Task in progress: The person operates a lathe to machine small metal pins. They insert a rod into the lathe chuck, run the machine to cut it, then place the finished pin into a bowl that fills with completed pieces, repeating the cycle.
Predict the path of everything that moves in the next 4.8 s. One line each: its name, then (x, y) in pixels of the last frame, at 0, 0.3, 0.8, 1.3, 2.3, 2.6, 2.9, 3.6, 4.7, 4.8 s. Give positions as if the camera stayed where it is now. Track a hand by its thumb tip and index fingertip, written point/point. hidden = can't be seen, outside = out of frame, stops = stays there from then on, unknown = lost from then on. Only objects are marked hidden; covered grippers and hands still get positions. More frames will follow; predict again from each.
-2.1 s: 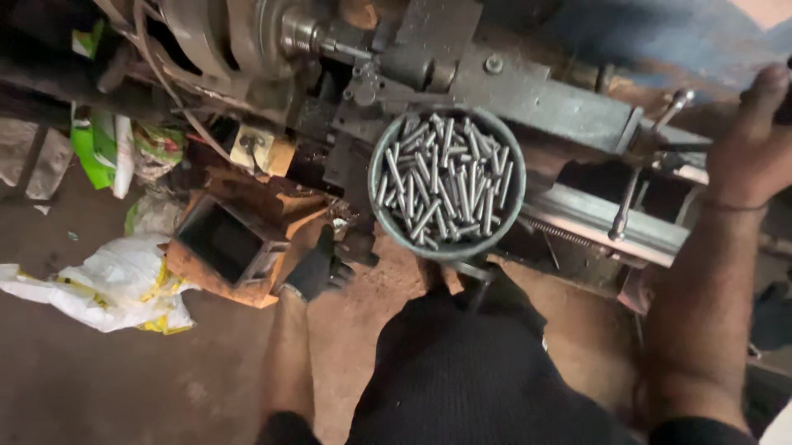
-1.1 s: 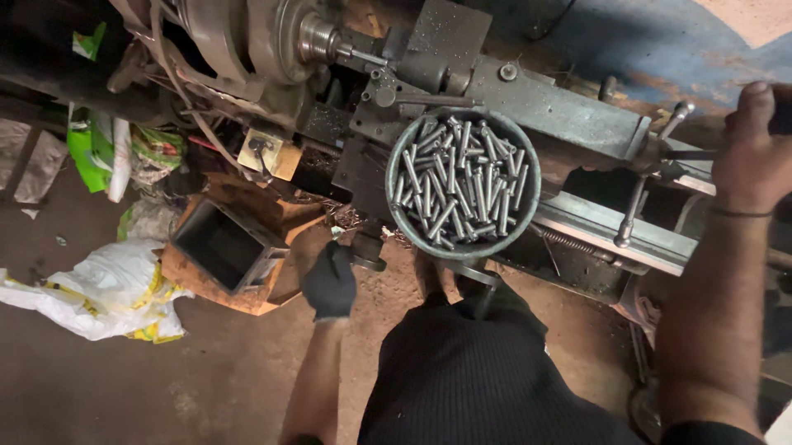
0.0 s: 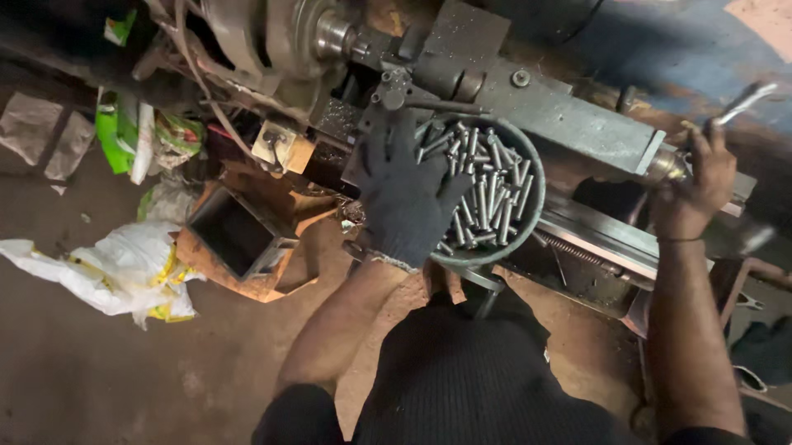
small cross-slide handwheel: (355, 251) (355, 251) (355, 251) (355, 251) (363, 255) (366, 256) (365, 255) (368, 254) (383, 244) (383, 244)
small steel pin: hidden (407, 146) hidden hidden (382, 57) (382, 57) (382, 57) (382, 57) hidden hidden
small steel pin: hidden hidden hidden hidden hidden hidden hidden hidden (368, 35) (379, 8)
left hand: (468, 178)/(446, 164) (422, 137)/(419, 123) (377, 47)/(389, 49) (378, 47)/(386, 48) (375, 272)/(384, 267) (346, 253)/(355, 246) (384, 268)/(341, 246) (318, 226)/(329, 230) (380, 43)/(387, 51) (389, 13)/(385, 29)
right hand: (681, 164)/(691, 129) (680, 149)/(697, 127) (647, 180)/(638, 182) (785, 250)/(747, 263) (785, 77)/(757, 91) (780, 86)/(767, 96) (779, 91)/(775, 91) (643, 168)/(695, 145) (664, 170)/(670, 154) (661, 178)/(661, 166)

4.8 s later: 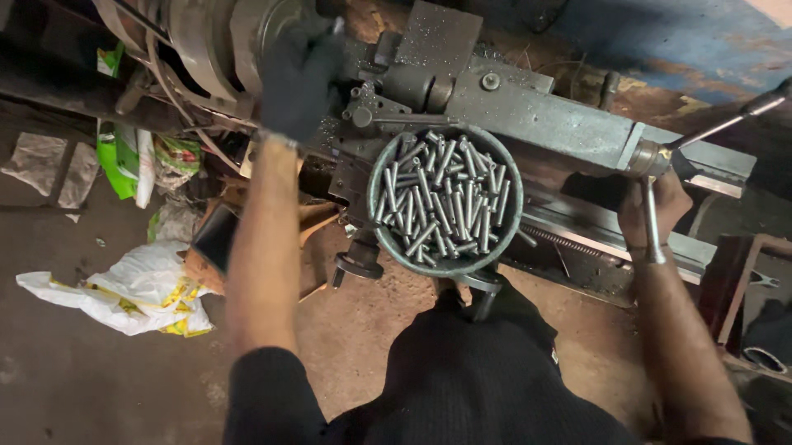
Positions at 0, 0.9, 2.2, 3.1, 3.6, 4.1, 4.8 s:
small steel pin: (337, 27) hidden (351, 72) (351, 72) (351, 72) hidden hidden
small steel pin: hidden hidden hidden hidden hidden (403, 178) (366, 105)
left hand: (335, 39)/(334, 54) (343, 72)/(356, 65) (332, 265)/(343, 258) (337, 268)/(326, 272) (369, 226)/(344, 199) (418, 181)/(405, 159) (343, 71)/(356, 67)
right hand: (642, 172)/(641, 160) (737, 224)/(721, 231) (760, 94)/(752, 95) (618, 212)/(677, 185) (752, 92)/(760, 68) (668, 139)/(673, 118) (641, 183)/(640, 193)

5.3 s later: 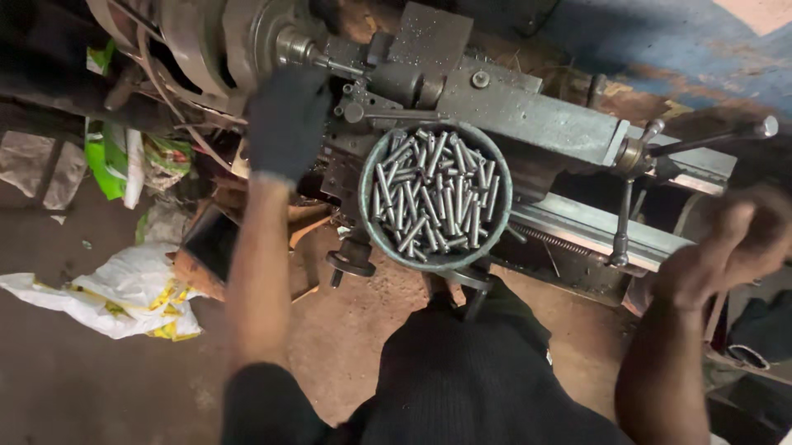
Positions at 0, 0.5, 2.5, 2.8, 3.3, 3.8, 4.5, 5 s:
left hand: (321, 104)/(318, 84) (326, 254)/(334, 281) (373, 226)/(344, 194) (360, 219)/(346, 196) (348, 219)/(351, 210) (291, 102)/(292, 99) (335, 62)/(346, 61) (324, 64)/(333, 63)
right hand: (745, 209)/(730, 201) (757, 48)/(735, 70) (680, 106)/(727, 74) (660, 129)/(669, 110) (622, 167)/(625, 153) (619, 169)/(617, 160) (618, 166)/(622, 172) (719, 223)/(692, 240)

